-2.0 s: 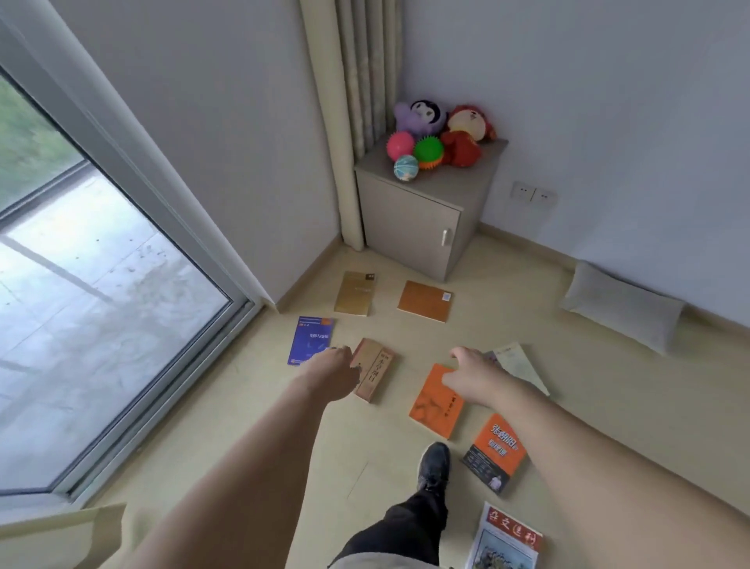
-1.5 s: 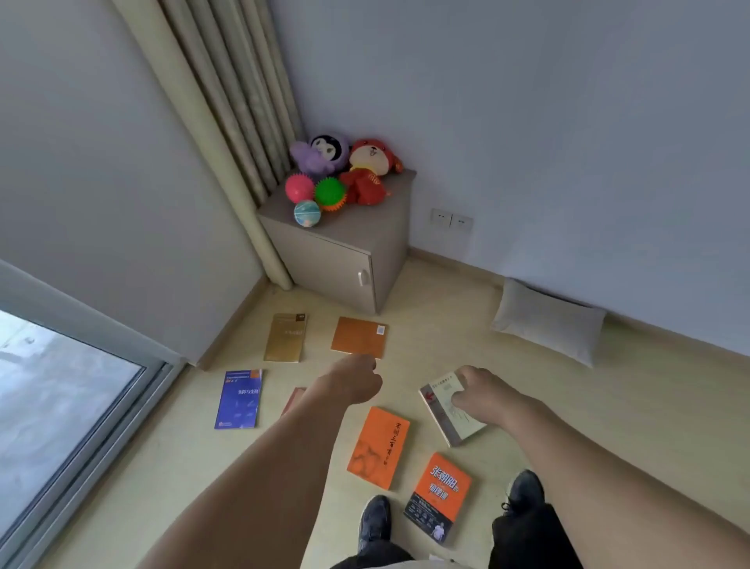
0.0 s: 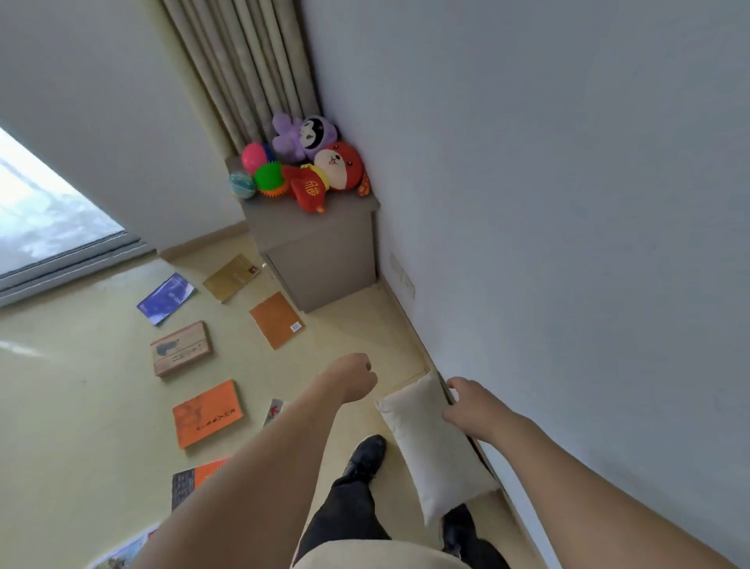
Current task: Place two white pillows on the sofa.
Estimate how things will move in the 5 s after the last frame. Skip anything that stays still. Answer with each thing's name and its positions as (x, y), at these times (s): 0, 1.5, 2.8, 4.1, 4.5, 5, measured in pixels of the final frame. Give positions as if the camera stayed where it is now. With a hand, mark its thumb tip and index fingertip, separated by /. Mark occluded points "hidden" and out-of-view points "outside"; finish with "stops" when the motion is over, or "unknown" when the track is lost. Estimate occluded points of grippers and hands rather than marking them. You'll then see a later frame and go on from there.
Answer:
small rectangular off-white pillow: (434, 448) (400, 424) outside hidden outside hidden
left hand: (368, 371)/(366, 365) (387, 407)/(375, 413) outside unknown
right hand: (451, 407)/(449, 378) (406, 385)/(407, 394) outside outside outside outside

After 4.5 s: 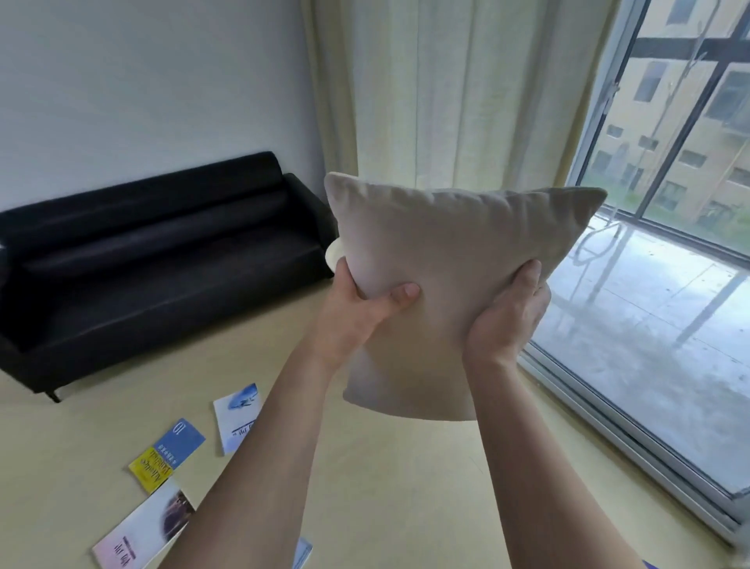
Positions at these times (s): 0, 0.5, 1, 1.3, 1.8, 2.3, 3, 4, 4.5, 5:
small rectangular off-white pillow: (443, 296) (342, 223) (276, 195) (243, 184) (207, 179) (223, 174) (262, 190) stops
left hand: (416, 287)/(378, 249) (307, 189)/(287, 179) (243, 157)/(230, 153) (219, 148)/(199, 143) (181, 133)/(167, 139) (194, 133)/(187, 139) (244, 158)/(239, 166) (254, 153)/(252, 155) (268, 160)/(274, 159) (296, 173)/(306, 175)
right hand: (535, 263)/(514, 265) (375, 168)/(382, 183) (291, 140)/(307, 153) (259, 132)/(272, 141) (221, 134)/(225, 141) (229, 132)/(236, 142) (265, 152)/(273, 159) (274, 154)/(282, 158) (282, 163)/(292, 168) (303, 183)/(306, 186)

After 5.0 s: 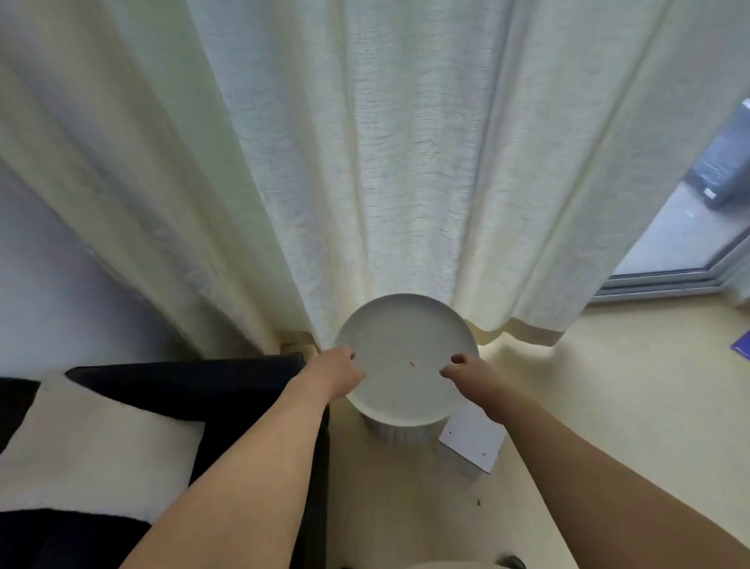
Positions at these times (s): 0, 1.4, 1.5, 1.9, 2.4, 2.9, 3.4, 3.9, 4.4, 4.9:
left hand: (364, 368)/(354, 351) outside outside (742, 273)/(718, 276) (734, 437)/(710, 448) outside outside outside outside outside
right hand: (441, 371)/(444, 370) outside outside outside outside/(717, 377) outside outside outside outside outside

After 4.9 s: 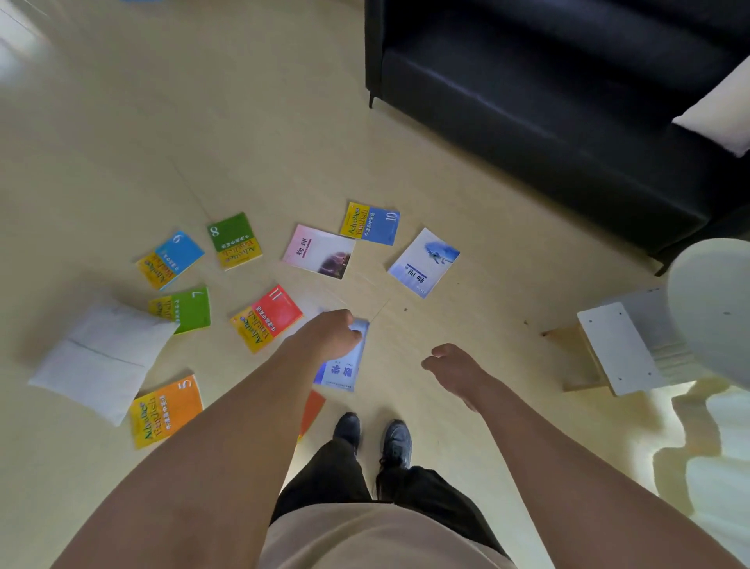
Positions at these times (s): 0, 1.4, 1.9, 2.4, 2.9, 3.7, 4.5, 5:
square white pillow with a seam: (103, 355) (103, 355) (103, 355) (103, 355) (113, 363) (177, 362) (205, 354) (202, 342)
left hand: (355, 330)/(349, 318) (243, 371)/(236, 367) (209, 373)/(201, 370) (172, 362)/(154, 349) (152, 353)/(138, 341) (206, 360)/(203, 350) (229, 376)/(223, 360) (214, 349)/(218, 341)
right hand: (424, 363)/(431, 352) (282, 364)/(284, 353) (249, 374)/(243, 362) (238, 366)/(231, 353) (242, 368)/(237, 356) (233, 361)/(234, 355) (266, 354)/(257, 330) (248, 329)/(237, 309)

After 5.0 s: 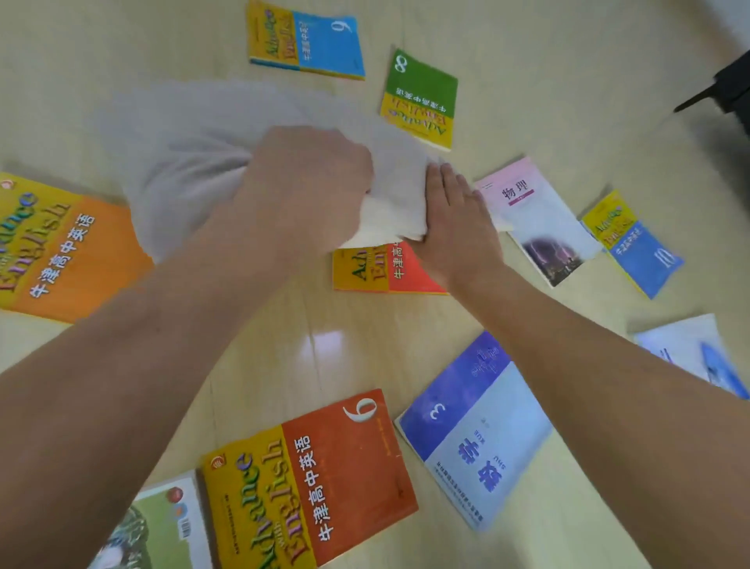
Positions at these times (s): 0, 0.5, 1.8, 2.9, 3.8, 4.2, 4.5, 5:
square white pillow with a seam: (281, 170) (705, 319) hidden hidden outside outside outside outside
left hand: (328, 192)/(344, 186) outside unknown
right hand: (408, 226)/(435, 159) outside unknown

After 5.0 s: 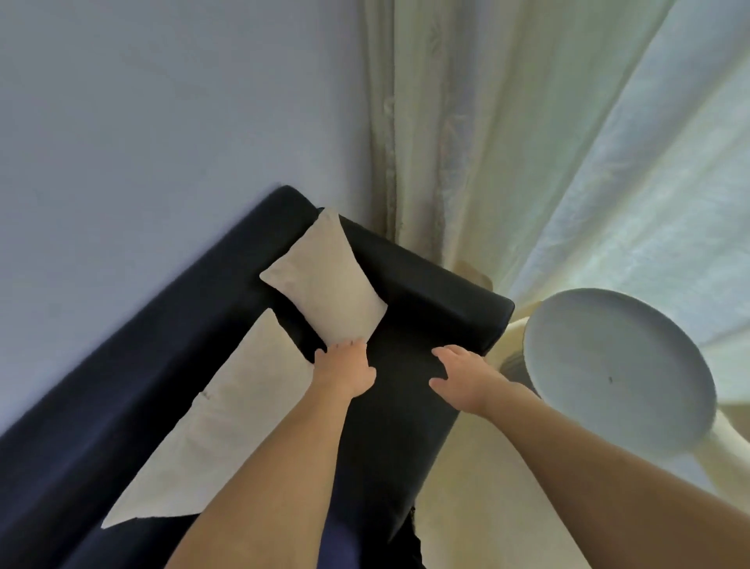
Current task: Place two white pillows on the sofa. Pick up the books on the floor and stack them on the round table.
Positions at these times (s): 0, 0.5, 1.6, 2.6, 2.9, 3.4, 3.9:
left hand: (369, 366)/(359, 344) (671, 420)/(657, 392) outside unknown
right hand: (429, 375)/(433, 344) outside outside unknown

